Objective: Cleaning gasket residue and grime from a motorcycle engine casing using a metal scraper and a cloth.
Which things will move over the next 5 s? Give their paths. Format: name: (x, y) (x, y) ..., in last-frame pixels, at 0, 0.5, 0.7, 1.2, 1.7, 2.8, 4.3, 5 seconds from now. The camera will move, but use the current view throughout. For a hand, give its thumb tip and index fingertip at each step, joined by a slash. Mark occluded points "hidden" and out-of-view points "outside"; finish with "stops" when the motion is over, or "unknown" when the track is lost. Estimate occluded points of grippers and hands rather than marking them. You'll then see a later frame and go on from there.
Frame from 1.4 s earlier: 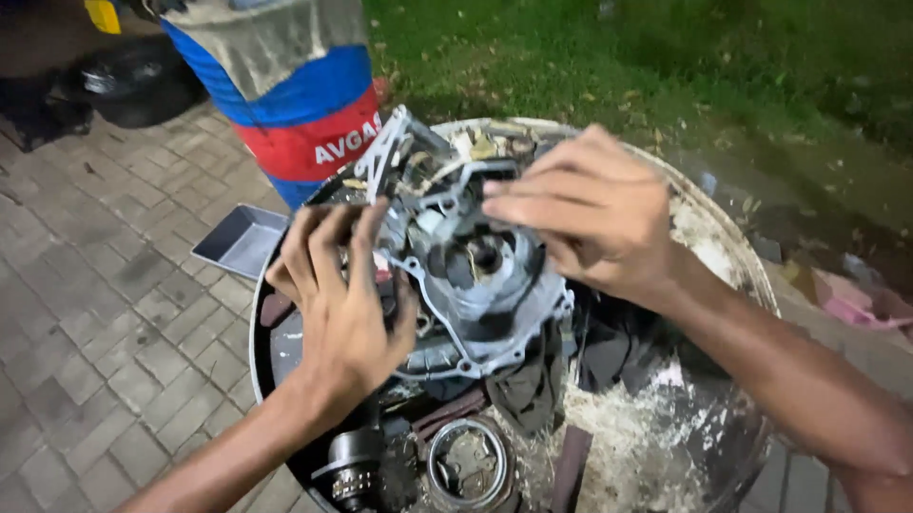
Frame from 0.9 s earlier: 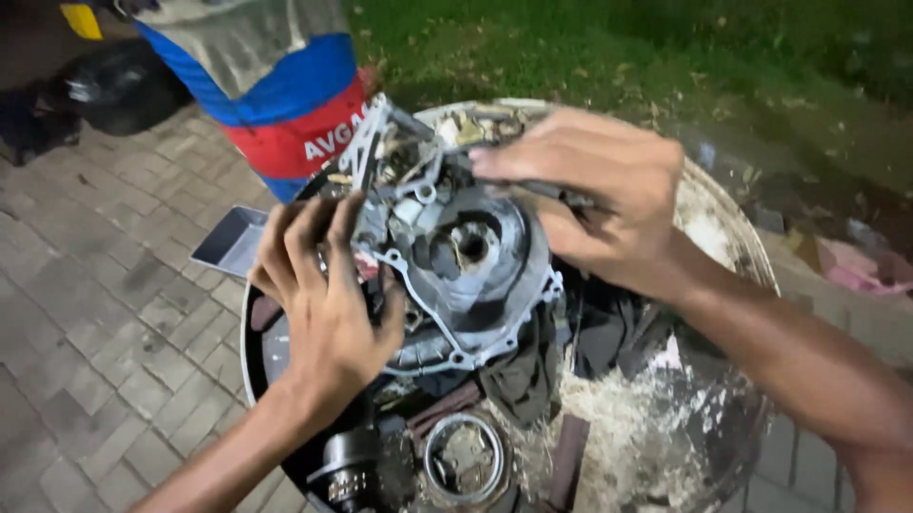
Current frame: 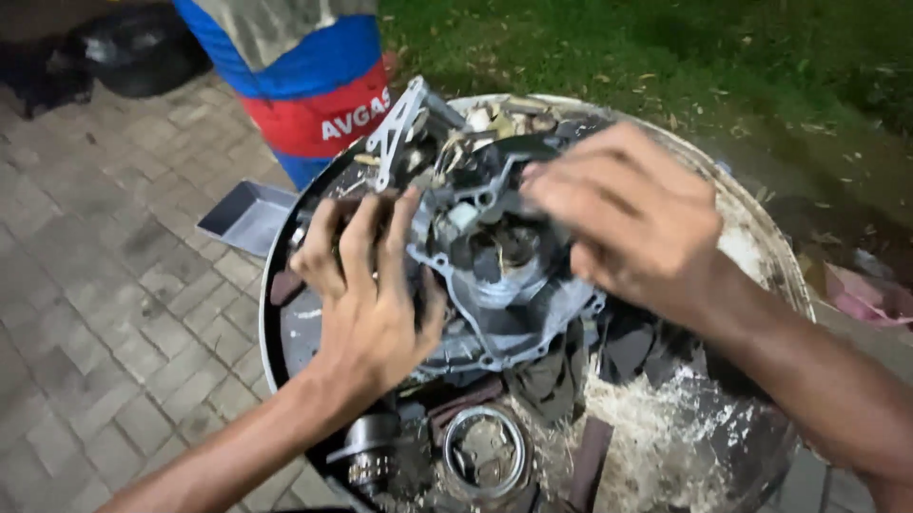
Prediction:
grey metal engine casing: (474, 262) (467, 259) (464, 253) (461, 254) (467, 258) (469, 255) (464, 248) (460, 246)
dark metal scraper: (559, 217) (709, 215) (659, 183) (565, 198) (569, 194) (560, 192) (562, 189) (578, 199)
left hand: (430, 280)/(403, 192) (430, 286)/(403, 192) (425, 281)/(399, 182) (421, 285)/(398, 183) (425, 287)/(399, 188) (427, 286)/(404, 190) (420, 285)/(392, 178) (419, 277)/(392, 176)
right hand: (542, 249)/(534, 192) (675, 314)/(641, 198) (628, 221)/(610, 175) (526, 193)/(541, 168) (537, 182)/(553, 166) (529, 187)/(544, 173) (523, 198)/(531, 175) (545, 192)/(541, 187)

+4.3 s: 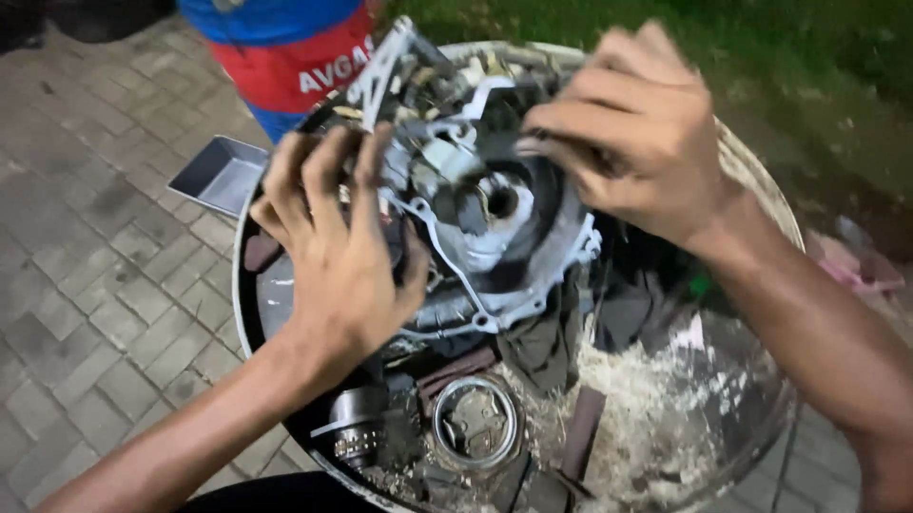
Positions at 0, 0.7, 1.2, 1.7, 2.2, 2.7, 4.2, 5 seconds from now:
grey metal engine casing: (456, 214) (453, 211) (454, 214) (455, 214) (452, 213) (451, 217) (436, 207) (428, 195)
dark metal scraper: (568, 148) (586, 160) (570, 193) (587, 184) (558, 182) (571, 175) (515, 265) (530, 243)
left hand: (407, 254)/(377, 131) (406, 245)/(376, 129) (407, 242)/(376, 129) (408, 240)/(376, 130) (402, 247)/(373, 128) (402, 256)/(373, 128) (394, 250)/(361, 127) (393, 239)/(346, 140)
right hand: (525, 158)/(533, 131) (549, 152)/(544, 145) (543, 192)/(528, 173) (558, 185)/(539, 167) (543, 173)/(517, 175) (540, 163)/(524, 162) (538, 277)/(487, 293) (495, 257)/(478, 238)

